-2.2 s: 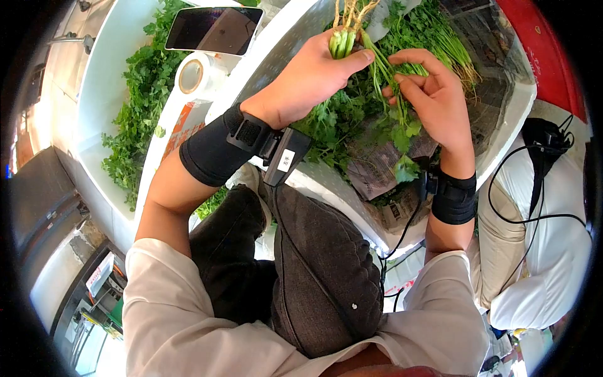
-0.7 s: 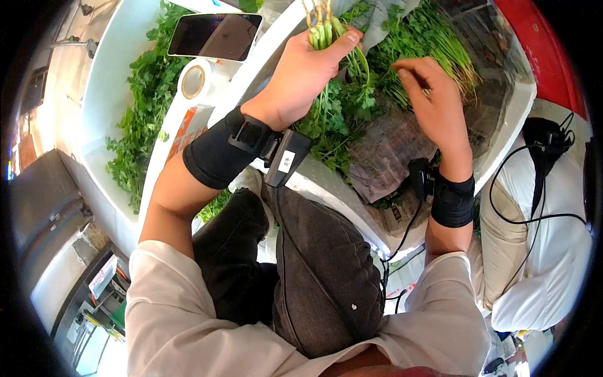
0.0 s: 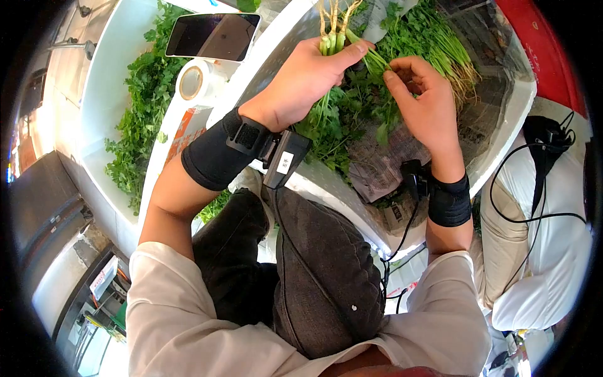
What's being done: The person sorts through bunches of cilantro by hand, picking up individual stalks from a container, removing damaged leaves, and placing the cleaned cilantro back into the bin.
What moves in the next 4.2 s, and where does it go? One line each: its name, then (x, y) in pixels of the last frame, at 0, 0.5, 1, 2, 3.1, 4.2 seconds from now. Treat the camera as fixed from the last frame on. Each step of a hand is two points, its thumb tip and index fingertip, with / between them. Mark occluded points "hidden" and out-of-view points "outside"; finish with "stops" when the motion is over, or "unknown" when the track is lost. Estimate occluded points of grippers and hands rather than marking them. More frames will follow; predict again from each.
bunch of cilantro with roots: (339, 80) (340, 80) (347, 80) (348, 79) (362, 98) (341, 82)
left hand: (363, 47)/(368, 47) (366, 59)/(374, 49) (369, 62)/(380, 53) (370, 57)/(377, 57) (377, 96)/(373, 91) (358, 37)/(371, 33)
right hand: (385, 74)/(389, 64) (398, 70)/(396, 55) (391, 78)/(392, 55) (401, 68)/(399, 56) (396, 67)/(395, 53) (389, 74)/(384, 66)

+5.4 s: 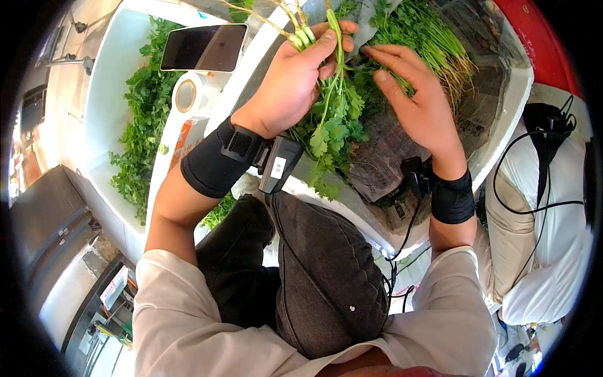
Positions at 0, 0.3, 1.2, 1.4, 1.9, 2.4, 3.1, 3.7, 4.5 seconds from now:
left hand: (334, 31)/(355, 25) (338, 34)/(359, 31) (328, 30)/(338, 22) (333, 33)/(341, 25) (320, 26)/(326, 25) (335, 33)/(344, 36) (362, 58)/(371, 54) (359, 60)/(367, 66) (331, 22)/(340, 48)
right hand: (379, 70)/(372, 47) (370, 82)/(370, 64) (371, 81)/(364, 79) (372, 84)/(367, 78) (390, 67)/(382, 65) (407, 57)/(405, 47) (371, 78)/(368, 83) (362, 85)/(362, 91) (361, 84)/(359, 71)

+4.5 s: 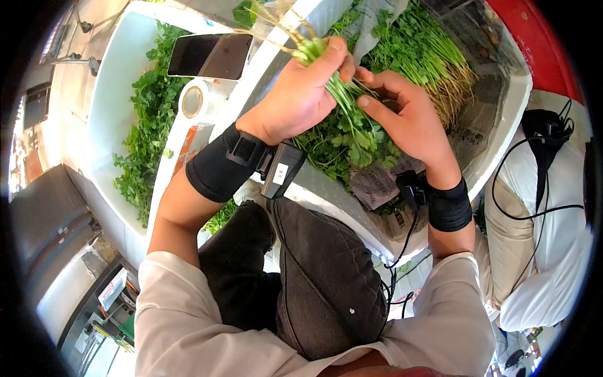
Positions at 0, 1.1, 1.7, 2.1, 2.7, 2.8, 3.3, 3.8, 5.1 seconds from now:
bunch of cilantro with roots: (339, 92) (334, 90) (343, 97) (340, 97) (324, 99) (324, 99) (324, 102) (322, 97) (329, 108)
left hand: (335, 34)/(343, 60) (321, 26)/(327, 58) (356, 54)/(362, 74) (337, 36)/(343, 62) (328, 35)/(332, 66) (330, 36)/(320, 72) (328, 43)/(294, 80) (318, 33)/(295, 69) (349, 54)/(327, 88)
right hand: (362, 94)/(361, 82) (356, 105)/(359, 80) (339, 105)/(345, 90) (350, 97)/(347, 88) (355, 112)/(351, 87) (355, 116)/(350, 95) (378, 86)/(380, 76) (379, 93)/(377, 80) (368, 99)/(367, 92)

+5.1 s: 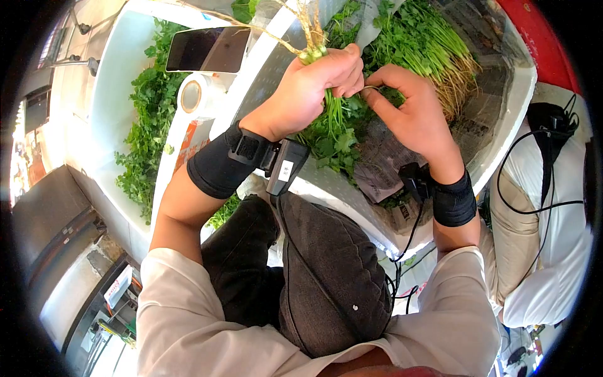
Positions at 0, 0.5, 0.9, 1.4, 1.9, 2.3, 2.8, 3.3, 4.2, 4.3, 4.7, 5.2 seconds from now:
bunch of cilantro with roots: (330, 99) (323, 93) (322, 92) (324, 96) (314, 93) (326, 89) (345, 89) (330, 87) (322, 81) stops
cilantro stalk with root: hidden hidden hidden hidden hidden hidden hidden hidden (405, 66) (405, 59) (409, 43) (424, 32)
left hand: (349, 42)/(327, 78) (337, 33)/(314, 69) (333, 30)/(311, 67) (339, 32)/(315, 69) (330, 27)/(310, 63) (336, 22)/(337, 65) (368, 78)/(368, 71) (337, 40)/(336, 44) (324, 30)/(326, 39) stops
right hand: (370, 90)/(369, 82) (406, 59)/(407, 59) (411, 64)/(406, 49) (366, 90)/(362, 74) (376, 118)/(374, 103) (398, 83)/(394, 72) (411, 46)/(397, 43) (433, 86)/(431, 80) (420, 71)/(422, 69) (420, 64)/(423, 65) (433, 45)/(437, 45) (450, 38)/(455, 36)

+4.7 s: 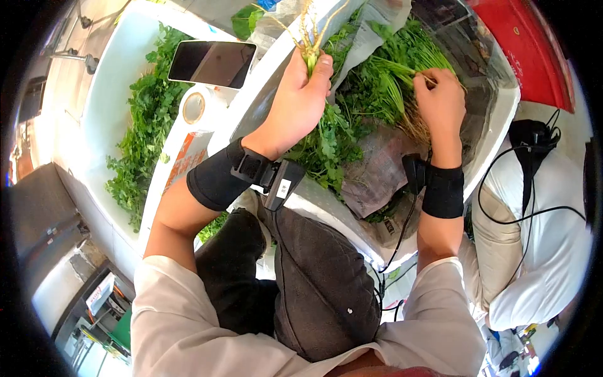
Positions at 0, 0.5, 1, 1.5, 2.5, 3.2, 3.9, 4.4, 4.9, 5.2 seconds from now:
bunch of cilantro with roots: (322, 104) (321, 105) (320, 106) (323, 105) (322, 109) (327, 106) (301, 82) (329, 105) (326, 103) (331, 110)
cilantro stalk with root: (400, 69) (416, 60) (448, 58) (428, 51) (403, 63) (353, 67) (311, 56) (350, 81) (344, 80) (358, 90)
left hand: (330, 54)/(331, 61) (329, 55)/(330, 62) (329, 55)/(329, 60) (330, 55)/(330, 61) (348, 66)/(344, 65) (347, 67)/(349, 60) (271, 43)/(282, 36) (340, 55)/(346, 56) (324, 49)/(329, 48) (355, 70)/(357, 65)
right hand: (422, 71)/(426, 71) (440, 66)/(444, 64) (487, 79)/(491, 81) (470, 73)/(469, 69) (455, 68)/(460, 62) (391, 94)/(390, 84) (404, 93)/(413, 87) (373, 92)/(362, 82) (392, 87)/(391, 93) (371, 97)/(363, 82)

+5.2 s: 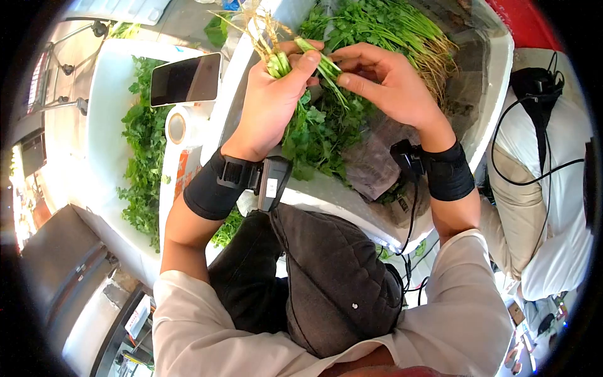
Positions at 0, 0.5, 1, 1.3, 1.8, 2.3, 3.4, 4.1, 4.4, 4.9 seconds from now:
bunch of cilantro with roots: (303, 99) (306, 98) (306, 99) (303, 99) (307, 100) (305, 100) (313, 103) (313, 107) (318, 107) (321, 106)
cilantro stalk with root: (327, 71) (335, 70) (333, 67) (332, 68) (334, 67) (333, 65) (336, 81) (333, 83) (340, 90) (343, 94)
left hand: (315, 52)/(319, 45) (319, 62)/(320, 53) (320, 64)/(320, 49) (321, 60)/(321, 51) (318, 60)/(323, 46) (322, 64)/(324, 60) (322, 70)/(327, 59) (324, 71)/(323, 61) (325, 76)/(321, 69) (332, 80)/(326, 64)
right hand: (342, 75)/(331, 61) (348, 68)/(343, 60) (341, 75)/(335, 63) (342, 73)/(340, 57) (346, 73)/(340, 51) (340, 71)/(339, 55) (358, 74)/(337, 63) (344, 80)/(344, 71) (348, 72)/(349, 60) (343, 83)/(341, 65)

